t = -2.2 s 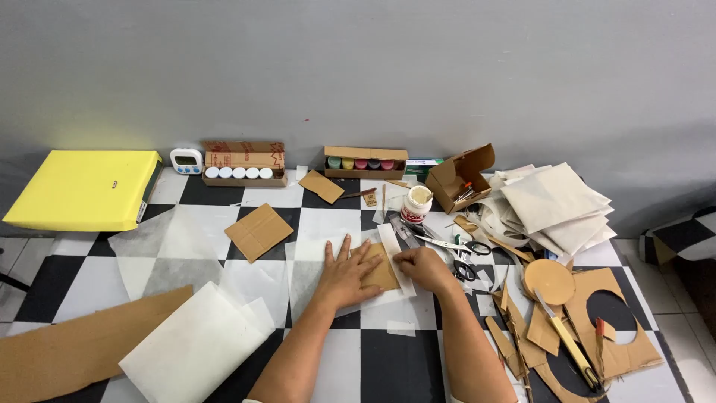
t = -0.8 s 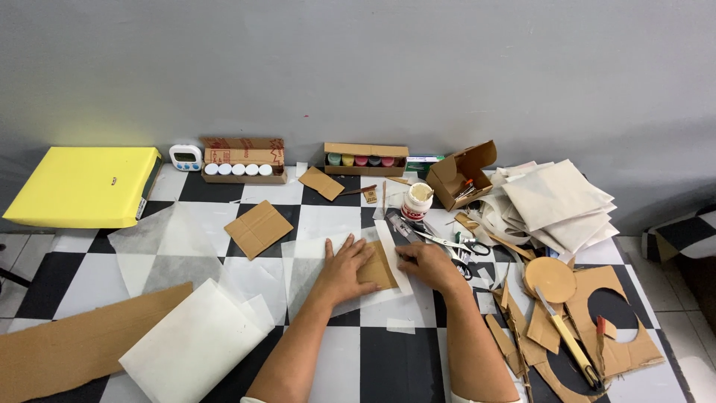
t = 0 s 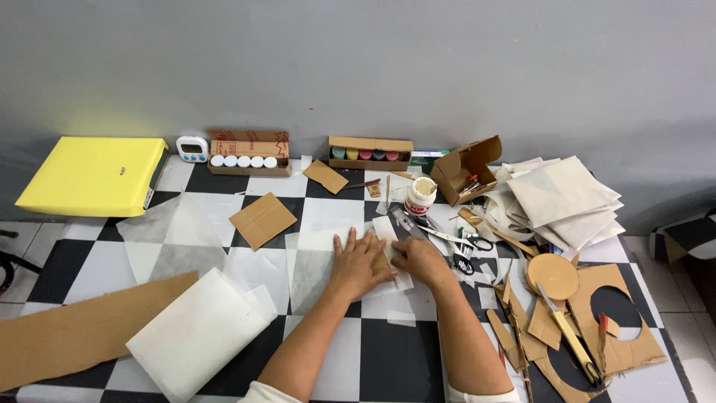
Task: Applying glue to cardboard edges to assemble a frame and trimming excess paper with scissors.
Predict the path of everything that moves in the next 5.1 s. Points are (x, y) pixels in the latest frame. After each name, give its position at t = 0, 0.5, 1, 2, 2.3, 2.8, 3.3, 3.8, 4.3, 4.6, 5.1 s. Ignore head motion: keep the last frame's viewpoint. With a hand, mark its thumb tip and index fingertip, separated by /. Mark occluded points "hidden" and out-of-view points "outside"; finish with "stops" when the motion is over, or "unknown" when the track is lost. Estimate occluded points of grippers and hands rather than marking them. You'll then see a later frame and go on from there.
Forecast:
cardboard square: (380, 263) (379, 264) (376, 261) (373, 264) (372, 266) (373, 265) (363, 262) (358, 245) (359, 244) (367, 262) (359, 259)
translucent white paper sheet: (345, 266) (346, 268) (345, 264) (341, 264) (340, 263) (342, 261) (336, 262) (331, 242) (331, 242) (362, 243) (362, 242)
left hand: (399, 271)/(385, 242) (394, 275)/(384, 244) (394, 278)/(378, 239) (377, 261)/(382, 243) (377, 268)/(381, 245) (390, 288)/(383, 246) (347, 252)/(349, 232) (378, 263)/(349, 227) (371, 265)/(350, 228) (361, 294)/(370, 238) (359, 283)/(355, 275)
right hand: (394, 260)/(391, 245) (408, 276)/(399, 260) (395, 278)/(392, 254) (379, 286)/(383, 259) (391, 279)/(386, 249) (387, 283)/(385, 229) (382, 289)/(384, 228) (372, 272)/(383, 232) (362, 281)/(394, 236) (392, 264)/(395, 244) (365, 286)/(369, 260)

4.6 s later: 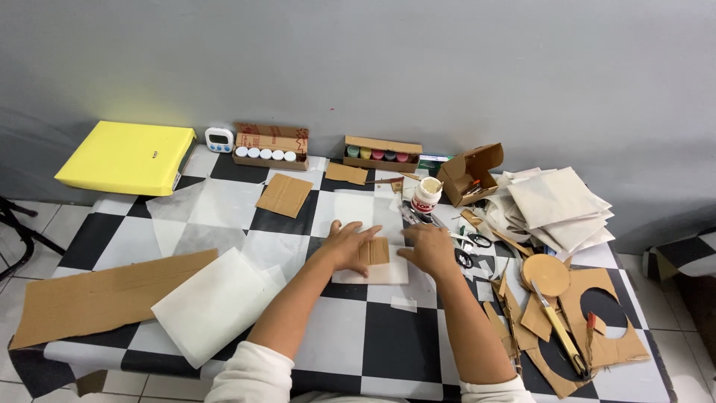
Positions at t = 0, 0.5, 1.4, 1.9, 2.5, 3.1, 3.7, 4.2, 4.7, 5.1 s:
cardboard square: (374, 251) (366, 249) (346, 243) (358, 241) stops
wooden glue spreader stick: (417, 178) (417, 178) (417, 178) (417, 178) (417, 178) (419, 172) (435, 181) (396, 204) (365, 225) (363, 229)
left hand: (367, 279)/(378, 228) (365, 271)/(361, 264) (337, 267)/(332, 241) (340, 261)/(343, 227) (338, 265)/(342, 207) (339, 262)/(343, 228) (337, 260)/(339, 231) (341, 235)/(335, 233) (349, 247)/(335, 230) (330, 240)/(333, 232)
right hand: (397, 253)/(401, 235) (371, 273)/(375, 250) (353, 266)/(351, 250) (385, 254)/(388, 228) (362, 264)/(367, 231) (436, 181)/(439, 187) (453, 172)/(450, 171) (411, 208)/(411, 200) (382, 230)/(380, 226) (379, 231)/(377, 227)

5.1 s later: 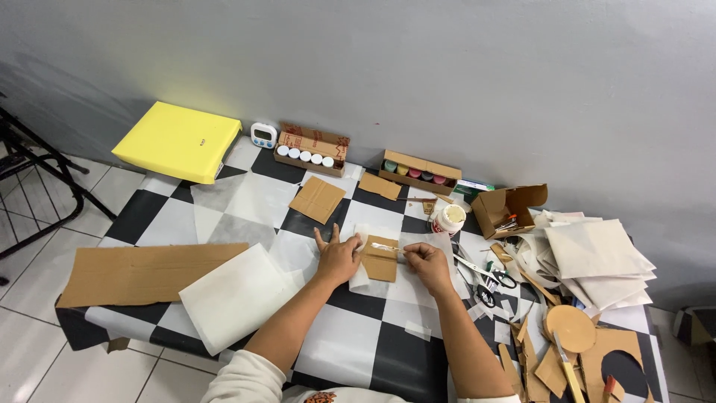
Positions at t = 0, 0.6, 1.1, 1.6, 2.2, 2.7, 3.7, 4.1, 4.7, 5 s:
wooden glue spreader stick: (389, 249) (379, 253) (379, 256) (380, 247) (379, 249) (377, 247) (376, 266) (376, 264) (377, 266) (377, 270)
right hand: (405, 255)/(404, 250) (396, 257)/(391, 252) (395, 260)/(389, 256) (395, 258)/(388, 252) (398, 259)/(392, 252) (392, 259)/(386, 253) (392, 268)/(387, 264) stops

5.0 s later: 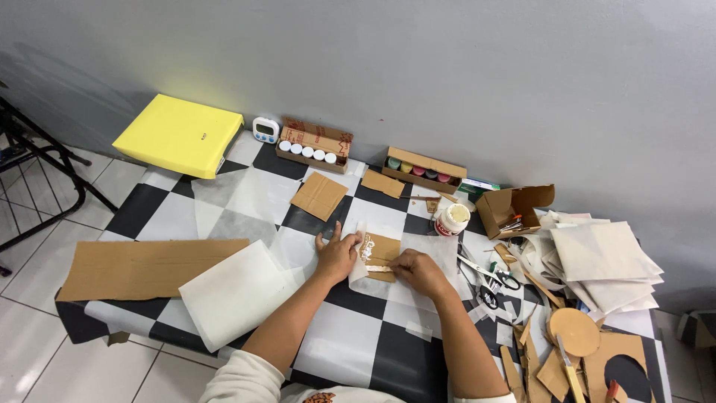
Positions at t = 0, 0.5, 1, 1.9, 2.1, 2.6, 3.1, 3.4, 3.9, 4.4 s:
wooden glue spreader stick: (378, 269) (378, 268) (384, 241) (377, 267) (377, 260) (378, 259) (382, 238) (382, 237) (377, 262) (465, 207)
right hand: (393, 269)/(388, 264) (391, 269)/(389, 265) (394, 251)/(393, 248) (390, 270)/(389, 267) (393, 263)/(391, 260) (394, 258)/(391, 256) (395, 247)/(393, 242) (394, 245)/(391, 241) (392, 265)/(389, 261) (488, 221)/(485, 215)

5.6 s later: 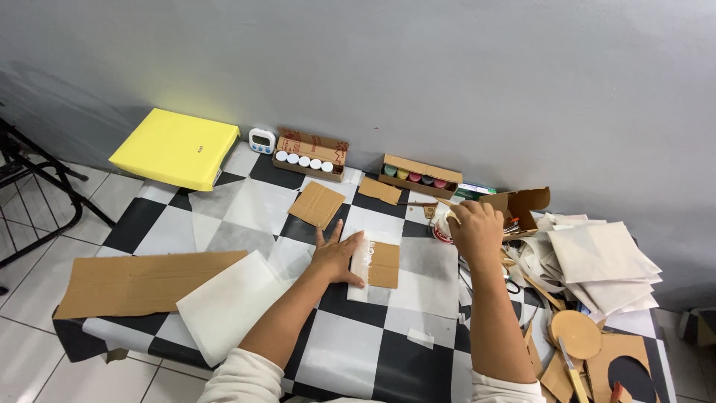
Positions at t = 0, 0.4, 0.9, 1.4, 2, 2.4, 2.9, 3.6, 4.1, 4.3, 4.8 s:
left hand: (364, 287)/(360, 235) (364, 292)/(359, 228) (364, 292)/(360, 237) (363, 292)/(361, 238) (371, 298)/(369, 242) (373, 297)/(367, 241) (366, 262)/(358, 245) (349, 243)/(347, 234) (381, 280)/(380, 260) (389, 283)/(387, 274) (375, 269)/(387, 242)
right hand: (452, 218)/(453, 209) (389, 245)/(379, 243) (387, 239)/(376, 232) (446, 267)/(454, 245) (395, 242)/(400, 221) (411, 259)/(424, 241) (435, 265)/(425, 263) (432, 266)/(438, 248) (427, 267)/(431, 264) (429, 266)/(430, 264) (407, 251)/(404, 248)

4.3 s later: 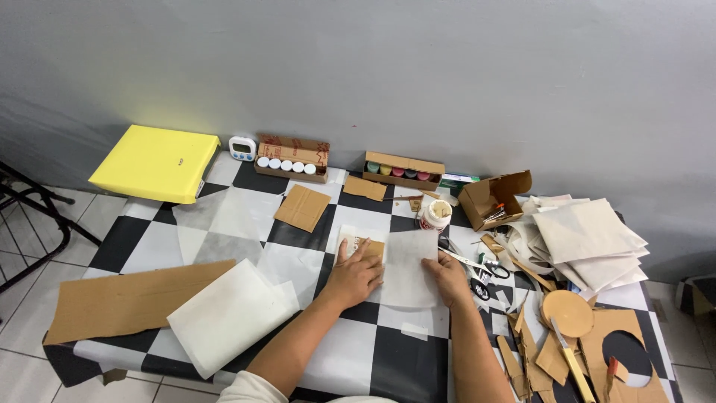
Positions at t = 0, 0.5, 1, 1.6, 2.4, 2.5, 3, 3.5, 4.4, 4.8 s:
cardboard square: (370, 255) (369, 269) (358, 261) (352, 259) (355, 261) (357, 262) (359, 262) (352, 267) (351, 255) (346, 252)
translucent white paper sheet: (393, 266) (385, 263) (374, 259) (364, 262) (360, 262) (361, 263) (362, 263) (355, 266) (350, 256) (343, 253)
left hand: (383, 280)/(381, 271) (368, 268)/(378, 240) (336, 255)/(342, 249) (339, 255)/(345, 251) (361, 259)/(350, 244) (361, 261)/(351, 244) (361, 265)/(351, 244) (357, 275)/(356, 277) (354, 278)/(351, 264) (350, 268)/(337, 255)
right hand: (421, 260)/(421, 258) (398, 247)/(396, 244) (386, 250)/(384, 243) (371, 253)/(371, 241) (368, 257)/(368, 247) (365, 255)/(370, 247) (370, 245)/(378, 232) (376, 272)/(392, 277) (384, 252)/(377, 250) (379, 270)/(377, 269)

